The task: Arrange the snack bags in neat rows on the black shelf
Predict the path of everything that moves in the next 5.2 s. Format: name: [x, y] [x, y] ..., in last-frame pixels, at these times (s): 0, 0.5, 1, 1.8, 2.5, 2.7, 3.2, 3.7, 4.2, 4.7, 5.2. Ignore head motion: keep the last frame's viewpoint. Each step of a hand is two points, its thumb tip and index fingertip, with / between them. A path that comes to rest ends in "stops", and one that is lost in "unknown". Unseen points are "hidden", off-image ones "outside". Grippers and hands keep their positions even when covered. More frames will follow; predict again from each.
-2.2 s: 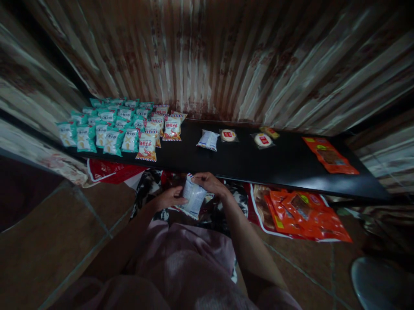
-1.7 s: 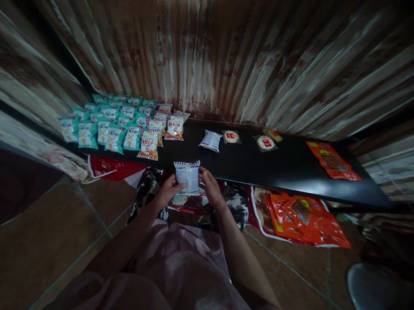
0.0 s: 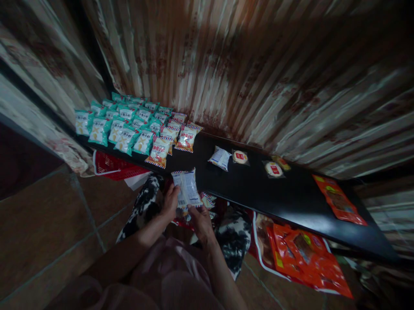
cream and orange snack bag with striped edges: [187, 189] [190, 190] [186, 194] [188, 195] [190, 209] [189, 209] [191, 203] [183, 189] [181, 185] [182, 176] [186, 168]
left hand: [179, 186]/[179, 183] [181, 186]/[176, 181] [180, 187]/[182, 187] [188, 186]/[186, 184] [193, 199]/[194, 192] [192, 193]/[192, 192] [190, 195]/[191, 191] [182, 185]/[182, 184] [180, 179]/[181, 181] [179, 175]/[178, 173] [182, 169]/[181, 165]
right hand: [189, 204]/[190, 197] [191, 206]/[193, 196] [191, 214]/[190, 197] [188, 218]/[183, 201] [203, 192]/[203, 194] [202, 191]/[202, 194] [201, 183]/[203, 187] [195, 186]/[192, 187] [185, 194]/[186, 188] [184, 186]/[184, 182] [186, 176]/[187, 176]

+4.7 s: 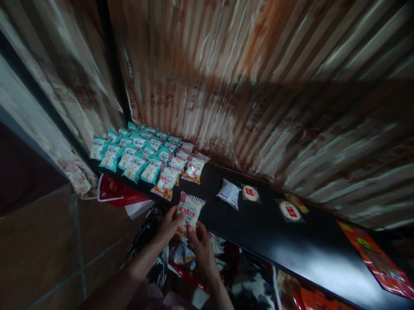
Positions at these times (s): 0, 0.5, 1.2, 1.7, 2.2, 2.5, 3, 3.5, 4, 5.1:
cream and orange snack bag with striped edges: [188, 214] [193, 203] [196, 194] [198, 188] [196, 182] [195, 179] [193, 176] [193, 176] [192, 176] [191, 179]
left hand: [186, 213]/[184, 208] [188, 205]/[187, 199] [189, 198]/[185, 190] [189, 200]/[189, 187] [188, 198]/[188, 184] [188, 196]/[187, 182] [187, 194]/[186, 179] [186, 194]/[186, 178] [186, 195]/[187, 179] [187, 196]/[190, 184]
right hand: [190, 227]/[190, 220] [193, 214]/[193, 213] [196, 202]/[195, 203] [199, 193]/[199, 195] [197, 188]/[197, 189] [197, 185]/[197, 185] [194, 183]/[196, 181] [193, 184]/[198, 180] [193, 184]/[201, 179] [197, 198]/[203, 192]

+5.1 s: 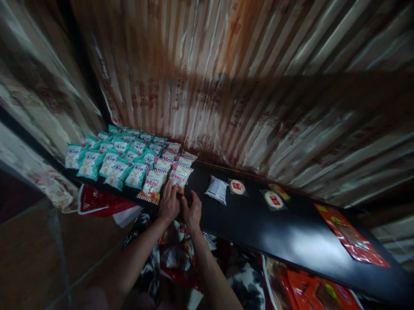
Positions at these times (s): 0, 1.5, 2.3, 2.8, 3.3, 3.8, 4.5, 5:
cream and orange snack bag with striped edges: hidden [176, 258] [185, 252] [192, 256] [187, 257] [185, 259] [184, 260] [183, 264]
left hand: [175, 197]/[177, 184] [172, 271]/[171, 256] [178, 257]/[180, 240] [179, 242]/[179, 241] [185, 250]/[183, 243] [180, 246]/[178, 243] [170, 243]/[171, 250] [174, 241]/[172, 246]
right hand: [185, 198]/[191, 191] [186, 263]/[181, 258] [200, 250]/[200, 241] [206, 255]/[204, 245] [202, 257]/[200, 247] [202, 257]/[202, 257] [205, 251]/[202, 253] [199, 253]/[193, 258]

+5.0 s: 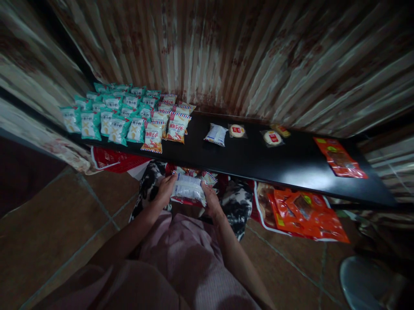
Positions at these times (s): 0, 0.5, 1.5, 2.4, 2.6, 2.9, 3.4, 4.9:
cream and orange snack bag with striped edges: [189, 189] [192, 183] [191, 178] [185, 175] [186, 175] [188, 175] [192, 174] [179, 172]
right hand: [201, 181]/[197, 186] [206, 183]/[200, 184] [204, 184]/[196, 184] [196, 183]/[196, 173] [196, 182]/[196, 173] [198, 181]/[201, 170] [192, 182]/[198, 170] [182, 177]/[182, 172]

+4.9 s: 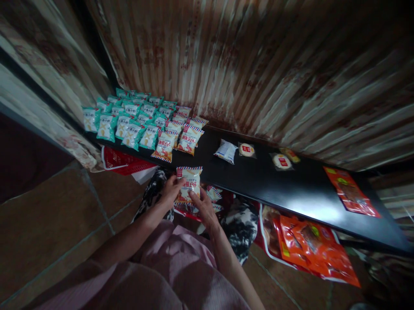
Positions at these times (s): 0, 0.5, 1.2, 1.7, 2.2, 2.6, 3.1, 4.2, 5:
cream and orange snack bag with striped edges: [188, 184] [190, 179] [186, 175] [186, 167] [188, 157] [190, 152] [187, 147] [188, 145] [189, 142]
left hand: [187, 178]/[184, 179] [186, 180]/[184, 177] [180, 178]/[178, 172] [180, 172]/[178, 167] [180, 165]/[180, 157] [179, 167]/[182, 157] [178, 164]/[180, 154] [184, 155]/[186, 144] [184, 154]/[185, 143]
right hand: [191, 191]/[190, 185] [191, 186]/[190, 184] [188, 179]/[186, 177] [188, 172]/[187, 172] [190, 163]/[189, 162] [191, 158]/[191, 158] [189, 154]/[188, 154] [196, 150]/[200, 148] [188, 144]/[203, 138]

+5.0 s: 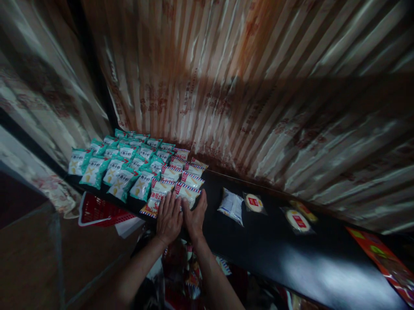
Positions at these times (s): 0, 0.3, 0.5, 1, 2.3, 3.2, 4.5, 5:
cream and orange snack bag with striped edges: [186, 196] [187, 196] [187, 195] [184, 197] [182, 198] [185, 198] [182, 210] [182, 210]
left hand: [180, 212]/[181, 198] [180, 211]/[181, 197] [180, 211]/[181, 196] [166, 210]/[163, 196] [164, 212]/[163, 197] [166, 217]/[166, 202] [184, 180]/[181, 170] [188, 172]/[184, 164]
right hand: [185, 199]/[202, 190] [184, 201]/[198, 193] [184, 201]/[199, 193] [177, 213]/[183, 199] [174, 214]/[179, 199] [178, 213]/[187, 199] [197, 174]/[201, 169] [210, 172]/[206, 170]

